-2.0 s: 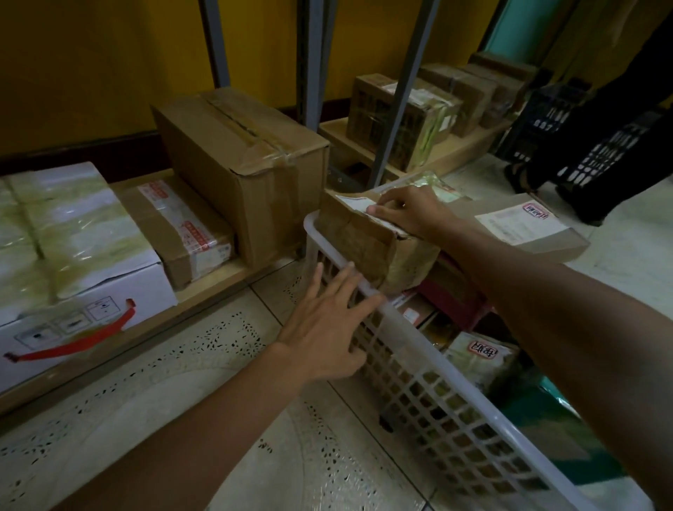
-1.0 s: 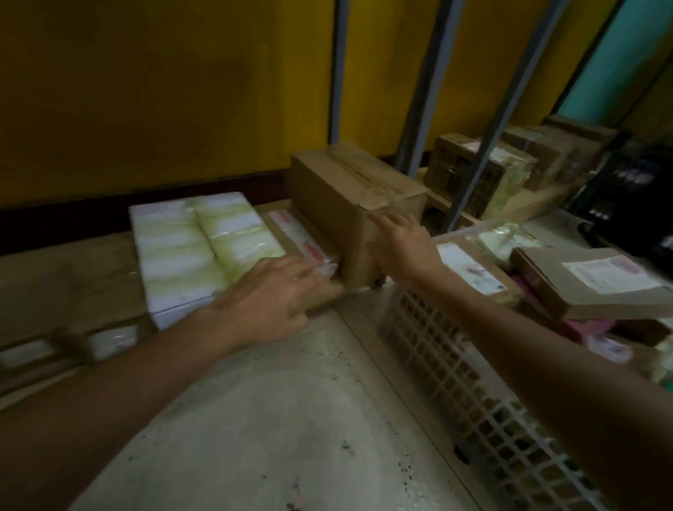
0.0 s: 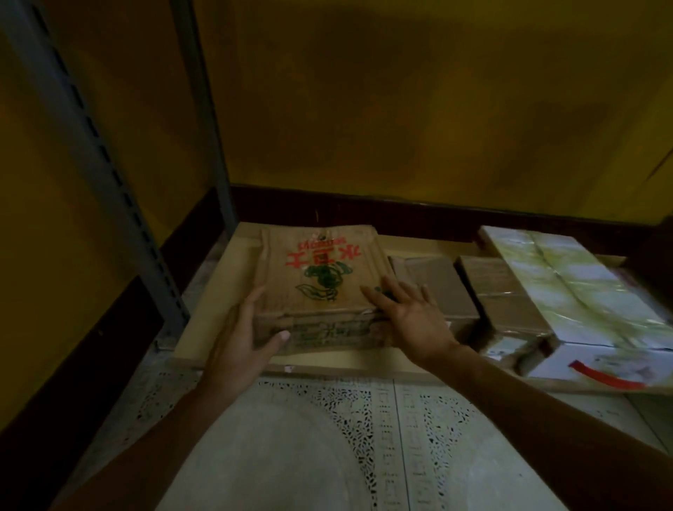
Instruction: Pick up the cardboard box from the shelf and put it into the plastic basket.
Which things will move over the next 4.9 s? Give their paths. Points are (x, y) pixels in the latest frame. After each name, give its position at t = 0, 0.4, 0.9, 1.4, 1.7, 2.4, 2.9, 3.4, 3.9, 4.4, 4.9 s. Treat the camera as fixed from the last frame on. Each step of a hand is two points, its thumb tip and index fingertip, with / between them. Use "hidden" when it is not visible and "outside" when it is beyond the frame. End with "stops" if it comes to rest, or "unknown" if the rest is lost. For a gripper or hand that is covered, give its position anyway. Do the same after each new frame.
flat printed box marked 9817: (321, 284) (290, 261) (326, 292) (472, 238) outside outside outside outside stops
small box with blue-edged label: (440, 293) (440, 293) (440, 293) (440, 293) (440, 293) (440, 293) (440, 293) (440, 293) (440, 293) (415, 294) (393, 279)
left hand: (290, 334)/(268, 283) (245, 325)/(217, 277) (267, 261)/(258, 234) (429, 254)/(411, 201) outside outside outside outside (547, 286)/(547, 259) (421, 329)/(422, 293) (391, 332)/(366, 269)
right hand: (373, 319)/(363, 279) (363, 230)/(361, 195) (396, 237)/(418, 210) (610, 221)/(613, 191) outside unknown

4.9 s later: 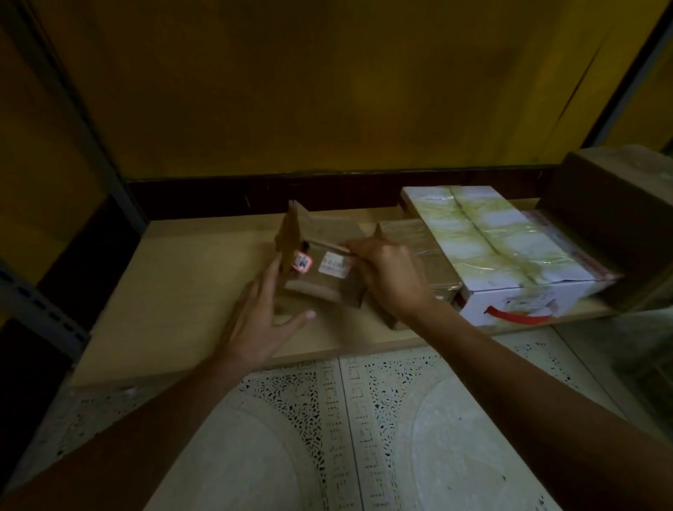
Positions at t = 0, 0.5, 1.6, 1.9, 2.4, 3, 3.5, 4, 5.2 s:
small box with blue-edged label: (324, 255) (414, 267) outside outside outside outside outside stops
narrow creased cardboard box: (423, 261) (423, 261) (423, 261) (423, 261) (423, 261) (423, 261) (423, 261) (423, 261) (436, 258)
left hand: (315, 312)/(281, 251) (426, 286)/(387, 212) outside outside outside outside outside (396, 295)/(407, 255) (480, 251)/(463, 230)
right hand: (349, 254)/(338, 245) (469, 185)/(447, 190) outside outside outside outside outside (458, 302)/(452, 236) (505, 205)/(508, 148)

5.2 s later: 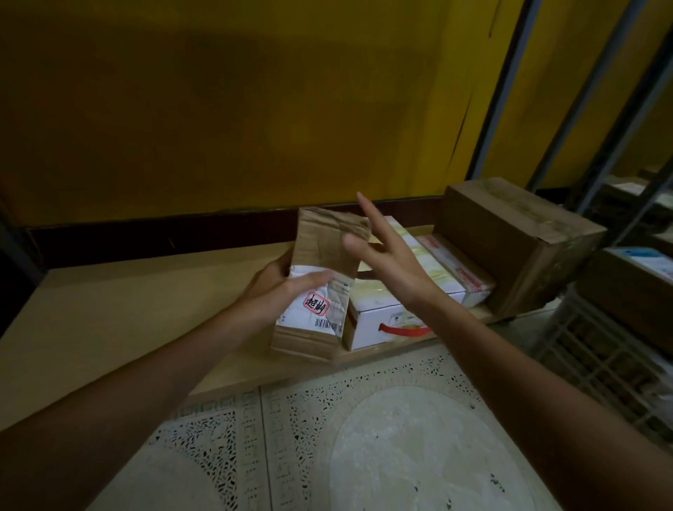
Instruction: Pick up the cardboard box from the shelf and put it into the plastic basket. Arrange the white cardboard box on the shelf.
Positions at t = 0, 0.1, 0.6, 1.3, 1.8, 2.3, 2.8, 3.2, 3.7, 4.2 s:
narrow creased cardboard box: (319, 284) (323, 283) (492, 221) outside outside outside stops
white box with red handle: (394, 300) (394, 300) (394, 300) (394, 300) (394, 300) (394, 300) (394, 300) (385, 272) (384, 277) (377, 257)
left hand: (334, 275)/(331, 258) (338, 272)/(335, 253) (506, 257)/(492, 198) outside outside (663, 411)/outside (396, 297)/(402, 269) (363, 329)/(369, 288) (337, 354)/(354, 275) (365, 254)/(316, 182)
right hand: (340, 236)/(354, 189) (333, 242)/(351, 197) (540, 154)/(573, 122) outside outside outside (462, 270)/(463, 246) (408, 340)/(394, 282) (406, 303)/(390, 275) (450, 185)/(464, 142)

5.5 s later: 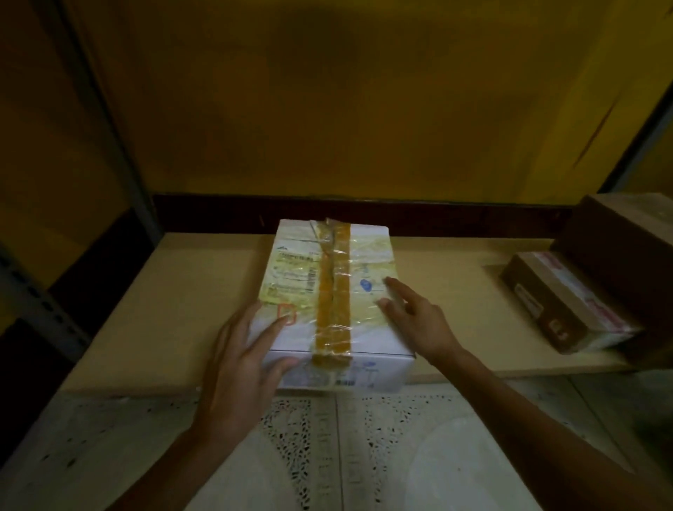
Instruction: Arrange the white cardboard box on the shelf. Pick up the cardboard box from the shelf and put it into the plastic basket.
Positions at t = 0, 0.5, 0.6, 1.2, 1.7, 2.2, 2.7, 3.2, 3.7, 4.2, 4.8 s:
white box with red handle: (331, 298) (190, 300) (180, 297) (253, 296) stops
small box with red-and-white tape: (570, 300) (570, 300) (570, 300) (533, 297) (506, 315) (558, 333) outside hidden hidden hidden hidden
left hand: (297, 354)/(287, 320) (217, 399)/(215, 337) (236, 389)/(236, 336) (488, 318)/(503, 285) (499, 367)/(524, 297) (565, 329)/(549, 294) outside unknown
right hand: (383, 296)/(387, 274) (260, 296)/(270, 266) (305, 292)/(314, 262) (533, 332)/(568, 302) (525, 356)/(543, 316) (601, 282)/(608, 248) outside unknown

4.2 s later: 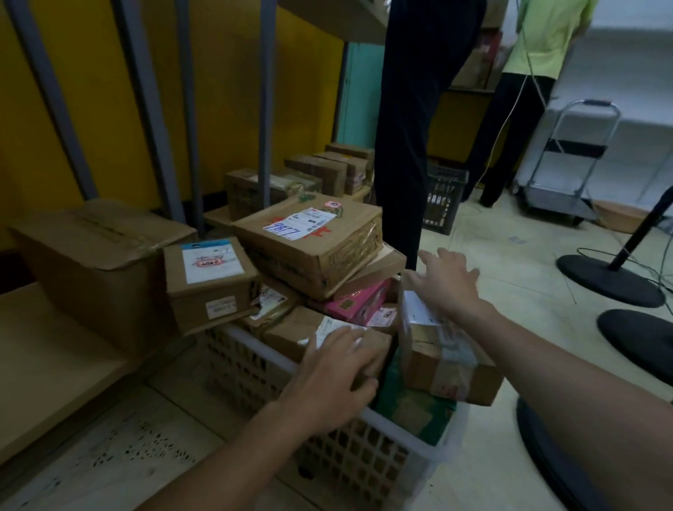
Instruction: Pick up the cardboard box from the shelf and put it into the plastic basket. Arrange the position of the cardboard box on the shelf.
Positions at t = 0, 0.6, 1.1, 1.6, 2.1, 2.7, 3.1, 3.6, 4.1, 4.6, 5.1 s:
small box with blue-edged label: (210, 280) (199, 271) (233, 278) (234, 280) (234, 280) (234, 280) (234, 280) (234, 280) (234, 280) (234, 280) hidden
large brown cardboard box: (100, 269) (100, 269) (100, 269) (160, 262) (15, 325) outside outside outside outside outside outside
left hand: (374, 373)/(384, 334) (193, 327)/(176, 289) (241, 325)/(225, 280) (63, 363)/(56, 316) outside outside outside outside unknown
right hand: (411, 269)/(420, 253) (188, 277)/(198, 272) (219, 259)/(223, 241) (90, 279)/(108, 225) outside outside outside outside outside outside outside

